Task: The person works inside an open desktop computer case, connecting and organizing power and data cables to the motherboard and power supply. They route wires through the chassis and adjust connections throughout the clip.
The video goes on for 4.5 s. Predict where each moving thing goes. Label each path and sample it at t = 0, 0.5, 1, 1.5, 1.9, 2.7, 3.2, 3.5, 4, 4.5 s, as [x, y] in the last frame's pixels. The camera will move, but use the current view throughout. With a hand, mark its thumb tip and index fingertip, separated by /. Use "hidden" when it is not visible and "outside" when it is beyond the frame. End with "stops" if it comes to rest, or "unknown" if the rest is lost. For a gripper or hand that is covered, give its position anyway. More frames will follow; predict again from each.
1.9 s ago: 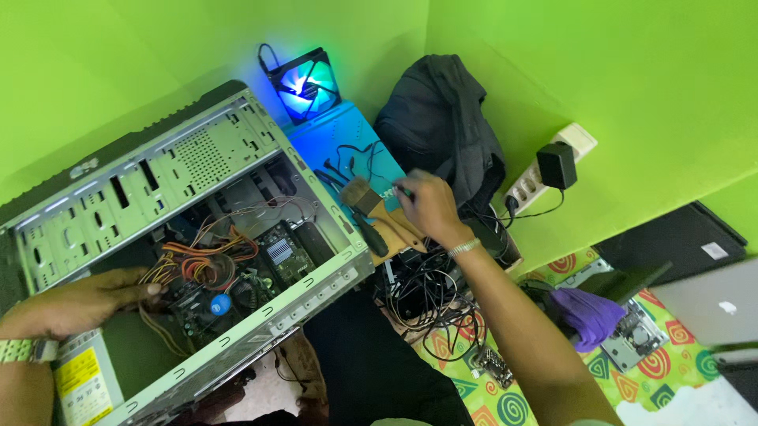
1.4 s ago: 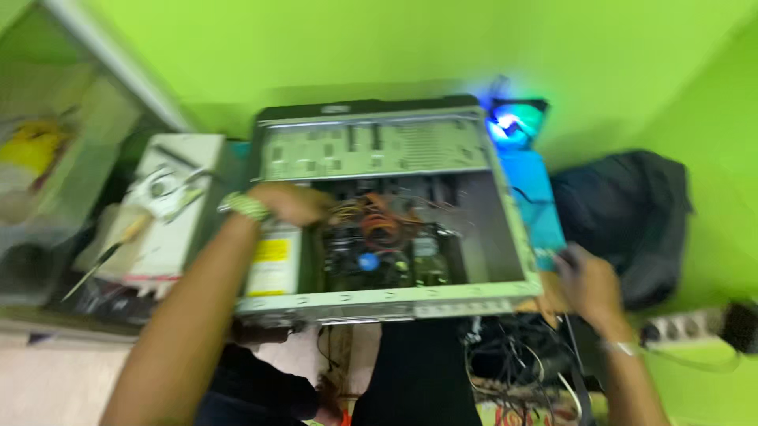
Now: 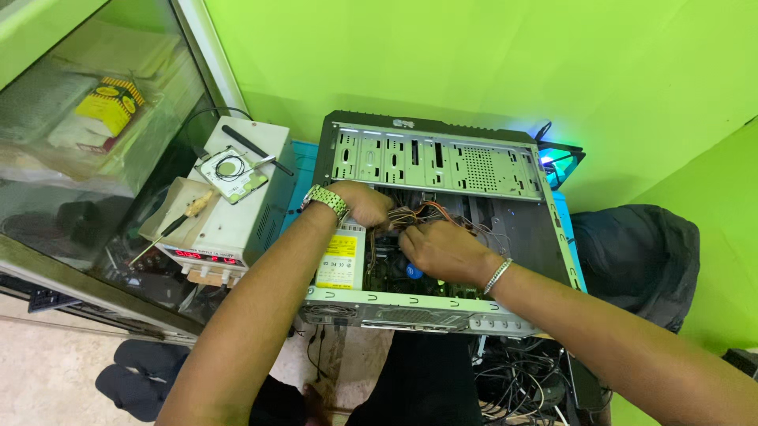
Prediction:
bundle of multicolored power supply cables: [412, 217] [411, 216] [397, 217] [399, 215] [397, 218] [401, 224] [401, 225] [402, 225] [399, 223] [395, 226]
left hand: [391, 240]/[373, 238] [388, 234]/[382, 229] [389, 215]/[389, 221] [393, 210]/[394, 214] [387, 211]/[390, 213] [389, 207]/[394, 214] [396, 213]/[394, 218] [397, 222]/[396, 218] [399, 220]/[401, 217] [396, 216]/[403, 212]
right hand: [414, 246]/[412, 246] [416, 237]/[404, 224] [417, 231]/[403, 222] [418, 230]/[405, 221] [414, 229]/[402, 217] [420, 225]/[407, 215] [413, 223]/[410, 221] [414, 223]/[409, 219] [408, 221]/[413, 216] [408, 231]/[407, 235]

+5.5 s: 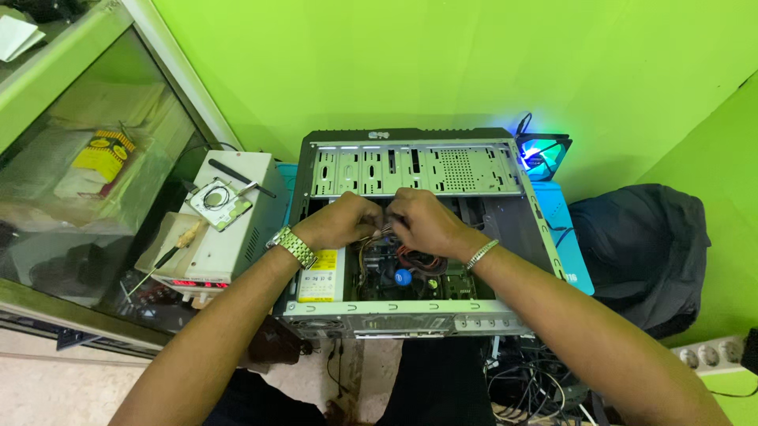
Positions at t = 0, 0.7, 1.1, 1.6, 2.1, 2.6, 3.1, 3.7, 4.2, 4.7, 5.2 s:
bundle of multicolored power supply cables: [391, 239] [384, 240] [381, 238] [379, 236] [377, 236] [377, 237] [378, 236] [382, 235] [379, 237] [368, 237] [369, 237]
right hand: [396, 225]/[398, 226] [394, 239]/[397, 236] [383, 239]/[392, 237] [385, 237]/[392, 233] [387, 239]/[387, 239] [387, 243]/[387, 237] [386, 238]/[392, 235] [394, 230]/[389, 231] [389, 229]/[388, 229] [390, 241]/[381, 240] [390, 240]/[384, 238]

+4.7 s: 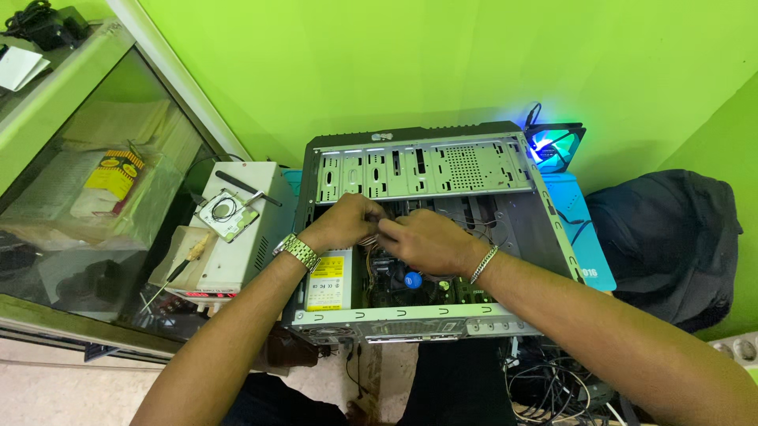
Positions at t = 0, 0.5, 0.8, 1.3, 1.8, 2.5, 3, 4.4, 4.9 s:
bundle of multicolored power supply cables: [374, 240] [375, 240] [377, 241] [387, 239] [390, 239] [396, 240] [390, 239] [391, 241] [397, 241]
right hand: [396, 243]/[388, 243] [397, 243]/[390, 241] [397, 240]/[392, 238] [396, 234]/[397, 234] [397, 229]/[393, 229] [397, 228]/[397, 231] [402, 239]/[400, 239] [403, 235]/[393, 237] [409, 242]/[412, 235]

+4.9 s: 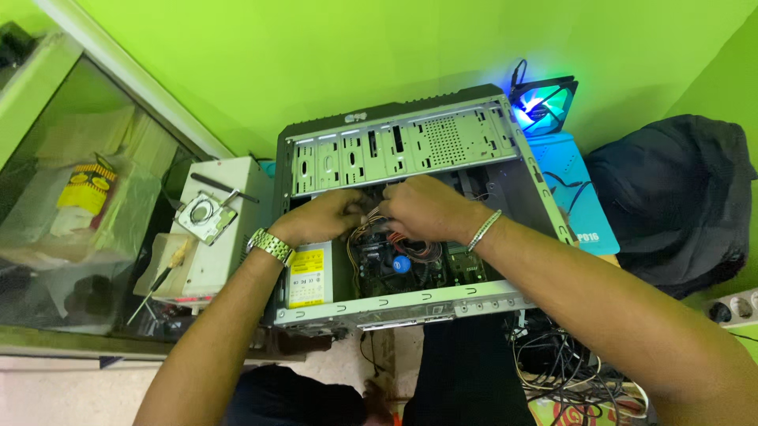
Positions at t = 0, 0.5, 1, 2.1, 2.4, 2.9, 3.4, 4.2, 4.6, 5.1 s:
bundle of multicolored power supply cables: [379, 226] [389, 232] [382, 230] [391, 219] [385, 217] [385, 210] [388, 215] [391, 213] [390, 214] [385, 211]
left hand: [364, 219]/[370, 213] [369, 221]/[370, 220] [372, 242]/[367, 229] [365, 235]/[378, 223] [368, 257]/[375, 236] [374, 235]/[374, 227] [375, 238]/[364, 232] [376, 233]/[360, 227] [372, 232]/[360, 229] [361, 232]/[371, 228]
right hand: [392, 225]/[395, 218] [377, 222]/[392, 205] [400, 250]/[388, 213] [412, 214]/[411, 205] [400, 214]/[390, 207] [397, 213]/[383, 206] [405, 220]/[408, 216] [408, 216]/[410, 211] [406, 218]/[410, 213] [400, 212]/[407, 207]

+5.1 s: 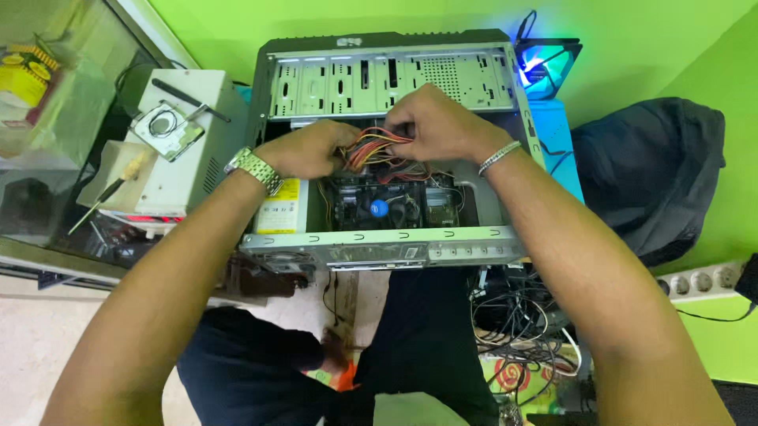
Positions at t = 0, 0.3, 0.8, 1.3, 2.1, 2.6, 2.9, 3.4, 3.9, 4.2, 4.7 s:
bundle of multicolored power supply cables: [372, 147] [367, 139] [364, 135] [365, 132] [359, 136] [355, 128] [355, 124] [363, 123] [379, 126] stops
left hand: [344, 167]/[355, 164] [328, 166]/[345, 169] [333, 166]/[349, 165] [359, 157]/[359, 162] [357, 158]/[362, 159] [354, 151]/[352, 158] [363, 162]/[356, 157] [362, 144]/[367, 137] [380, 128]/[360, 152] [375, 121]/[366, 154] [375, 106]/[371, 139]
right hand: [388, 150]/[396, 146] [389, 153]/[394, 146] [375, 155]/[365, 141] [378, 147]/[365, 125] [378, 121]/[380, 116] [369, 144]/[362, 123] [379, 123]/[360, 116] [381, 135]/[367, 114] [394, 140]/[372, 130] [394, 145]/[383, 131] [392, 138]/[382, 122]

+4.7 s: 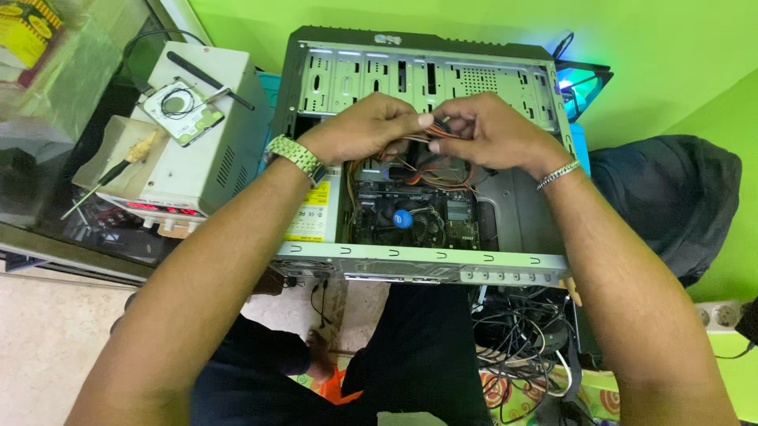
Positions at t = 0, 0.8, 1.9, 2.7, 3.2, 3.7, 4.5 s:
bundle of multicolored power supply cables: [429, 137] [411, 148] [416, 156] [409, 148] [420, 142] stops
left hand: [428, 116]/[415, 149] [410, 163]/[408, 166] [414, 165]/[428, 158] [389, 150]/[408, 150] [421, 149]/[419, 150] [408, 134]/[400, 137] [411, 143]/[410, 140]
right hand: [436, 150]/[426, 132] [437, 199]/[420, 159] [440, 190]/[444, 185] [453, 207]/[443, 177] [433, 190]/[446, 181] [430, 152]/[433, 157] [436, 139]/[436, 128]

